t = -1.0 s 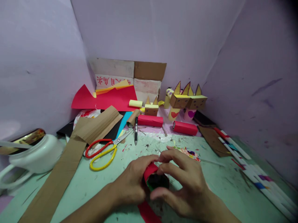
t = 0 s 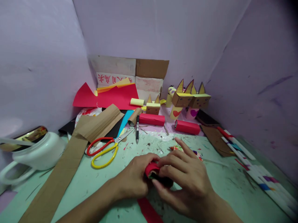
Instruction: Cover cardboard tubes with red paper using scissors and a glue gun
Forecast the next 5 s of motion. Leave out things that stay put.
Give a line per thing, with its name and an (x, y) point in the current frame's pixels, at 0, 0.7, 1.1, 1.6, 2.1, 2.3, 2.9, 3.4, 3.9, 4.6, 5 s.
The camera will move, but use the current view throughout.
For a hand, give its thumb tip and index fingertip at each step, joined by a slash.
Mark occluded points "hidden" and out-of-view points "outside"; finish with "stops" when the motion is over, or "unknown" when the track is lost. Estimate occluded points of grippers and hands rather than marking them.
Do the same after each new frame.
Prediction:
red paper-covered cardboard tube: (156, 173) (159, 171) (151, 183) (150, 181) (154, 182) (156, 177) (156, 176) (153, 170) (153, 170) (153, 170) (156, 171)
red paper strip: (149, 211) (149, 211) (149, 211) (149, 211) (149, 211) (149, 211) (149, 211) (149, 211) (149, 211) outside (179, 219)
left hand: (155, 185)/(165, 169) (146, 175)/(156, 168) (131, 180)/(144, 182) (138, 183)/(149, 179) (144, 179)/(154, 183) (144, 177)/(156, 179) (143, 177)/(157, 176) (142, 172)/(153, 175) (142, 172)/(152, 175) (142, 172)/(152, 177) (144, 173)/(154, 179)
right hand: (156, 178)/(159, 179) (153, 178)/(159, 175) (151, 197)/(139, 164) (148, 187)/(140, 173) (147, 188)/(139, 170) (148, 187)/(142, 172) (148, 182)/(143, 169) (155, 212)/(159, 213) (161, 211)/(155, 202) (166, 206)/(163, 212) (178, 186)/(165, 205)

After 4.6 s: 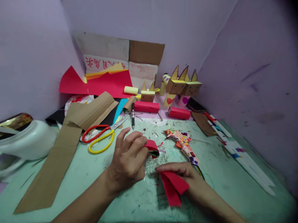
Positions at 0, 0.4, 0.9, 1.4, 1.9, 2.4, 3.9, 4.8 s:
red paper strip: (173, 186) (173, 182) (168, 166) (158, 169) (162, 173) (173, 159) (173, 153) (176, 157)
left hand: (140, 151)/(149, 154) (142, 151)/(152, 156) (144, 151)/(152, 155) (144, 152)/(152, 155) (143, 152)/(152, 156) (144, 149)/(154, 152) (144, 147)/(153, 149) (145, 147)/(153, 150)
right hand: (162, 176)/(159, 181) (172, 159)/(161, 176) (170, 160)/(162, 156) (157, 160)/(156, 160) (158, 167)/(163, 169) (175, 156)/(163, 149) (169, 151)/(165, 154) (175, 145)/(173, 151)

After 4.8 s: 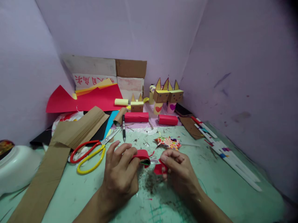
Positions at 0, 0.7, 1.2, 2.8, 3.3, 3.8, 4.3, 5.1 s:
red paper strip: (161, 168) (162, 161) (163, 165) hidden hidden hidden (143, 164) (146, 172)
right hand: (160, 155)/(161, 161) (162, 156)/(161, 155) (163, 160)/(159, 145) unknown

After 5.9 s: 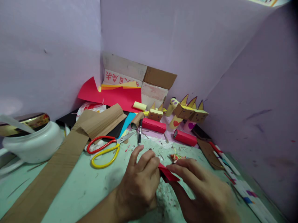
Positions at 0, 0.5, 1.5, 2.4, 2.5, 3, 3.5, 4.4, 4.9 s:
red paper-covered cardboard tube: (162, 172) (162, 171) (162, 172) (163, 173) (163, 172) (163, 175) (163, 178) (164, 180) (160, 164)
red paper strip: (170, 175) (166, 175) (165, 170) hidden hidden hidden hidden hidden hidden
left hand: (153, 176)/(162, 173) (155, 176)/(162, 174) (154, 176)/(161, 176) (158, 176)/(164, 173) (157, 175)/(163, 173) (156, 175)/(165, 171) (154, 177)/(163, 159) (157, 179)/(165, 173) (161, 174)/(156, 148)
right hand: (174, 174)/(166, 170) (173, 172)/(165, 173) (173, 171)/(167, 174) (167, 170)/(161, 172) (168, 170)/(162, 172) (168, 168)/(165, 177) (177, 179)/(173, 183) (177, 178)/(174, 180) (159, 170)/(158, 154)

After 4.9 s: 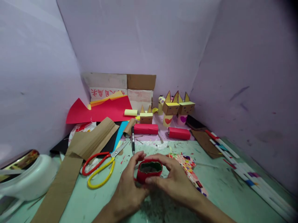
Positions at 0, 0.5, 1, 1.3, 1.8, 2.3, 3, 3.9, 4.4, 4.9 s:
red paper-covered cardboard tube: (149, 172) (149, 174) (155, 166) (144, 165) (147, 170) (150, 173) (143, 173) (132, 163) (136, 168) (137, 172)
red paper-covered cardboard tube: (179, 133) (179, 133) (179, 133) (179, 133) (179, 133) (179, 133) (179, 133) (172, 141) (154, 169) (156, 169)
left hand: (152, 182)/(145, 155) (152, 182)/(146, 153) (151, 181)/(139, 152) (151, 171)/(146, 153) (145, 163)/(143, 152) (156, 187)/(151, 157) (150, 178)/(146, 166) (138, 164)/(135, 160) (143, 179)/(141, 166) (141, 192)/(144, 172)
right hand: (148, 179)/(143, 163) (144, 191)/(139, 175) (146, 172)/(145, 157) (145, 185)/(149, 154) (146, 176)/(143, 160) unknown

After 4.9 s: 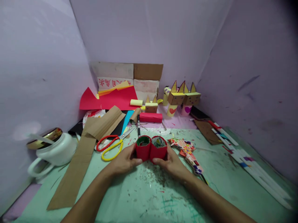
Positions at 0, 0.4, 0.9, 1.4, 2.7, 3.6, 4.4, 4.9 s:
left hand: (146, 162)/(149, 150) (145, 158)/(148, 145) (146, 154)/(149, 145) (148, 165)/(147, 152) (148, 163)/(145, 149) (138, 166)/(143, 146) (143, 162)/(145, 154) (144, 162)/(145, 153)
right hand: (151, 160)/(153, 141) (155, 155)/(150, 145) (157, 154)/(149, 143) (153, 164)/(152, 145) (150, 162)/(149, 144) (159, 171)/(152, 142) (154, 164)/(151, 152) (154, 165)/(151, 153)

